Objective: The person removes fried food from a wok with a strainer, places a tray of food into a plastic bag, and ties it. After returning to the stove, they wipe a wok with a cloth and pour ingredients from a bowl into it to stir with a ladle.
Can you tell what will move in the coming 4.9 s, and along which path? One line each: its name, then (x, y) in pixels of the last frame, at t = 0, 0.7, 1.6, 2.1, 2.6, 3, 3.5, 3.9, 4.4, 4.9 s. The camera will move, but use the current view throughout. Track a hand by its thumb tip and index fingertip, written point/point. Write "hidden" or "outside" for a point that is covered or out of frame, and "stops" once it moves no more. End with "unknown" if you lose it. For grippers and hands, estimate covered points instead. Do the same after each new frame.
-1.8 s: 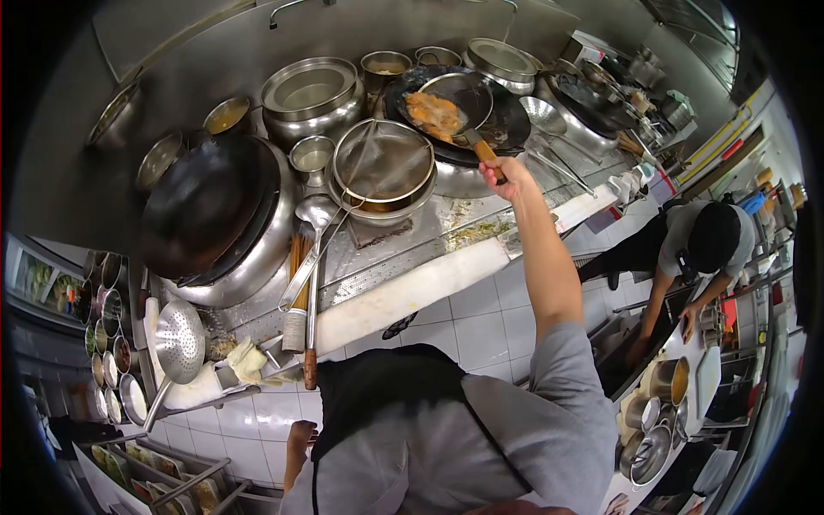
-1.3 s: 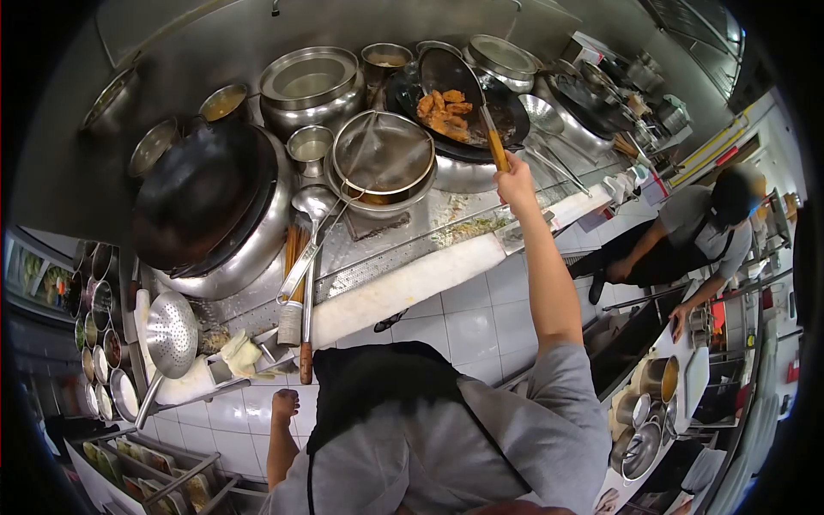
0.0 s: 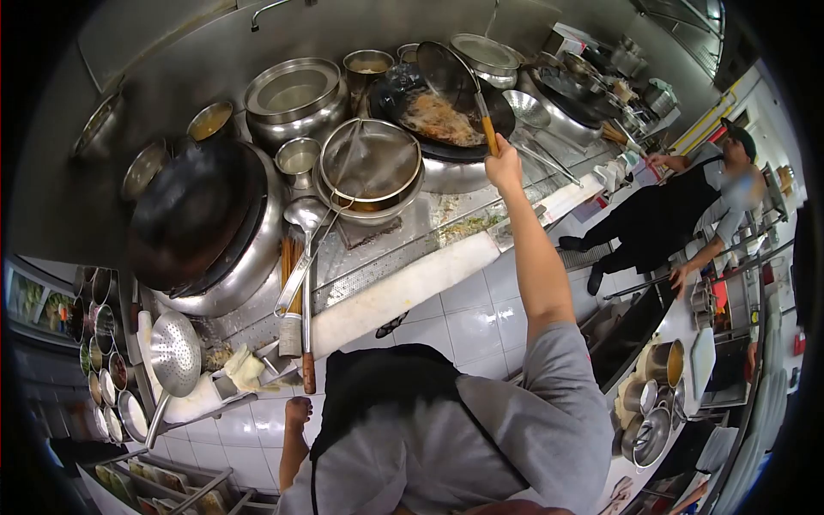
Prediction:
wooden-handled mesh strainer: (463, 88) (447, 133) (460, 142) stops
pale yellow cloth: (273, 384) (273, 384) (292, 391) (302, 393) (294, 371) (293, 377) (289, 383) (285, 388) (276, 383) (282, 390)
plastic-wrapped tray of food: hidden hidden (521, 508) (521, 508) (526, 503) (532, 501) (488, 414) (528, 400) (551, 426) hidden
left hand: (308, 401)/(310, 405) (300, 412)/(300, 414) (306, 393)/(309, 396) (302, 372)/(305, 373) (301, 370)/(303, 370) (296, 375)/(299, 375) (299, 380)/(300, 379) (295, 395)/(290, 396) (288, 382)/(283, 388) (298, 411)/(296, 403)
right hand: (493, 156)/(500, 131) (462, 210)/(481, 179) (307, 397)/(312, 391) (324, 434)/(329, 432) outside/(509, 506) (517, 512)/(523, 510) (475, 431)/(479, 425) (517, 408)/(520, 405) (532, 427)/(530, 425) (341, 408)/(344, 407)

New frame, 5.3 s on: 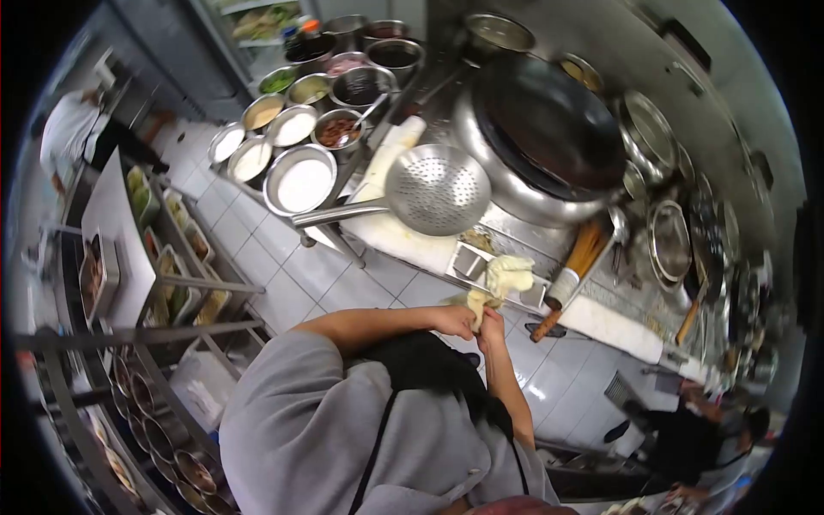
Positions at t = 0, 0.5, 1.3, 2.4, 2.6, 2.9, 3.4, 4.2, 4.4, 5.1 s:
left hand: (464, 337)/(467, 331) (486, 308)/(492, 313) (486, 311)/(488, 306) (483, 319)/(487, 309) (481, 309)/(484, 299) (479, 316)/(480, 316) (492, 293)/(488, 288) (431, 350)/(432, 348) (424, 362)/(428, 358) (418, 343)/(417, 335)
right hand: (478, 309)/(473, 303) (470, 322)/(477, 312) (501, 481)/(514, 484) (475, 492)/(505, 503) (476, 491)/(505, 503) (474, 494)/(504, 508) (478, 490)/(506, 502) stops

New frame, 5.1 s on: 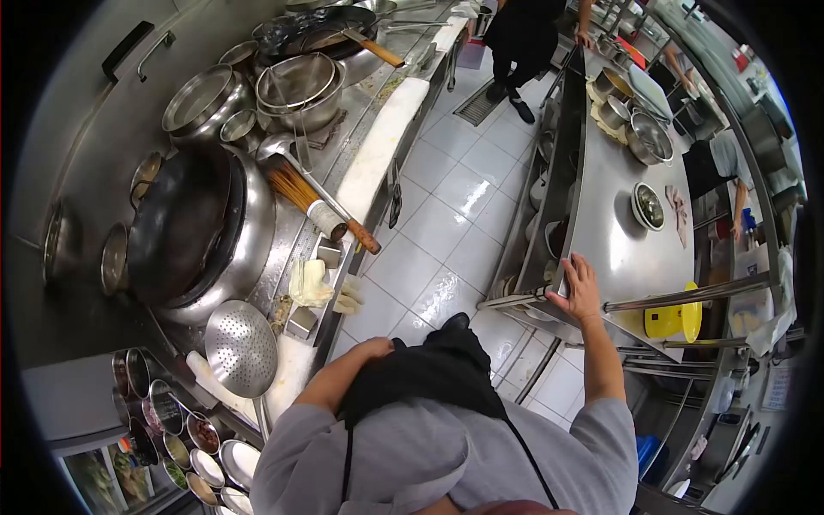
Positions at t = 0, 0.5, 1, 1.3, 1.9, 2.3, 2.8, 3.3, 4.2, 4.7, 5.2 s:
left hand: (397, 354)/(391, 353) (439, 344)/(431, 350) (472, 305)/(477, 305) (463, 300)/(464, 295) (453, 248)/(438, 250) (441, 224)/(441, 226) (480, 180)/(477, 184) (488, 203)/(484, 202) (468, 215)/(468, 215) (461, 185)/(466, 186) (439, 163)/(437, 165)
right hand: (549, 293)/(567, 259) (550, 292)/(568, 258) (578, 267)/(598, 251) (582, 264)/(596, 252) (572, 149)/(586, 138) (575, 148)/(589, 135) (576, 147)/(592, 136) (577, 150)/(590, 137) (580, 147)/(594, 135) (501, 215)/(503, 211) (506, 209)/(508, 213)

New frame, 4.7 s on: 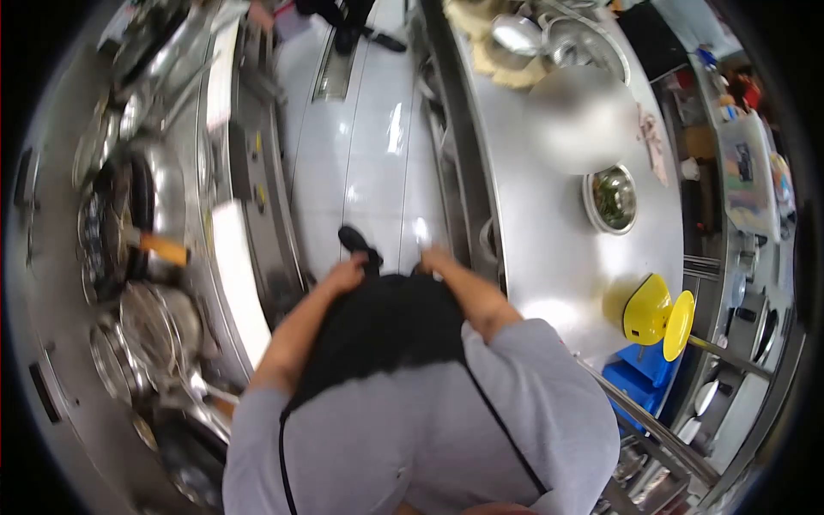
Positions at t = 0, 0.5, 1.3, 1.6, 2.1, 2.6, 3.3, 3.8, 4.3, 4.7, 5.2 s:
left hand: (358, 273)/(363, 259) (319, 273)/(319, 269) (389, 249)/(390, 250) (410, 227)/(392, 226) (520, 272)/(521, 266) (504, 260)/(511, 262) (511, 227)/(508, 217) (517, 216)/(515, 211) (519, 226)/(518, 224) (525, 242)/(522, 237) (509, 277)/(511, 255)
right hand: (421, 266)/(421, 251) (423, 251)/(427, 251) (464, 255)/(465, 258) (483, 304)/(475, 304) (510, 298)/(503, 286) (482, 273)/(472, 270) (481, 237)/(471, 234) (492, 238)/(484, 236) (500, 287)/(495, 281) (486, 305)/(483, 299) (457, 307)/(457, 318)

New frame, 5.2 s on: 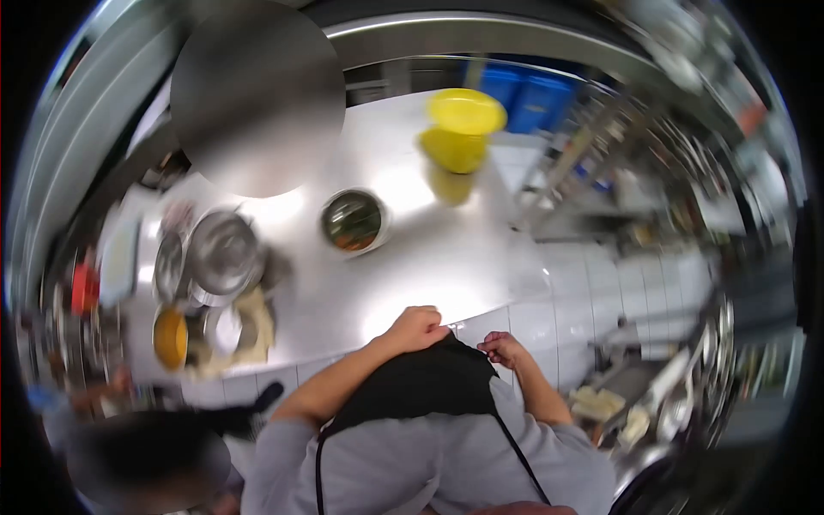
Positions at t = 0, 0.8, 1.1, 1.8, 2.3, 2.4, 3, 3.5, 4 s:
left hand: (447, 331)/(428, 331) (390, 311)/(413, 326) (410, 369)/(418, 371) (431, 430)/(427, 424) (407, 443)/(413, 431) (410, 445)/(419, 432) (393, 469)/(403, 456) (491, 453)/(483, 438) (525, 395)/(521, 397)
right hand: (479, 346)/(488, 344) (395, 350)/(392, 356) (385, 364)/(386, 358) (390, 388)/(387, 383) (377, 429)/(375, 424) (371, 423)/(369, 417) (443, 472)/(441, 470) outside outside

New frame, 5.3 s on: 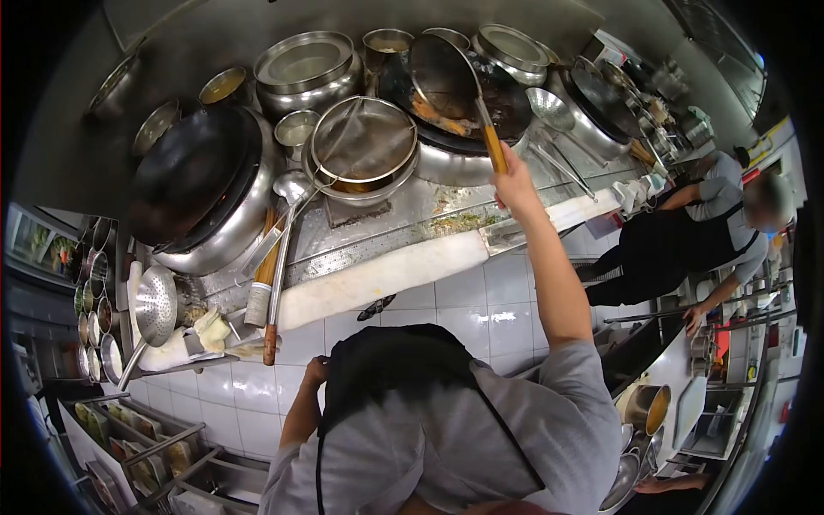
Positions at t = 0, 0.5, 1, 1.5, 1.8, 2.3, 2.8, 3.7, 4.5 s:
wooden-handled mesh strainer: (461, 90) (471, 73) (482, 105) (509, 95) (468, 101) (477, 85) (477, 83) (491, 98) (467, 100)
fried food pieces: (440, 116) (442, 103) (447, 103) (447, 103) (439, 97) (444, 110) (438, 107) (440, 102) (425, 96)
right hand: (495, 178)/(500, 144) (486, 153)/(498, 121) (519, 197)/(525, 162) (491, 149)/(494, 137) (478, 144)/(479, 140) (497, 171)/(511, 141) (492, 160)/(503, 135) (505, 191)/(520, 159) (483, 141)/(483, 134)

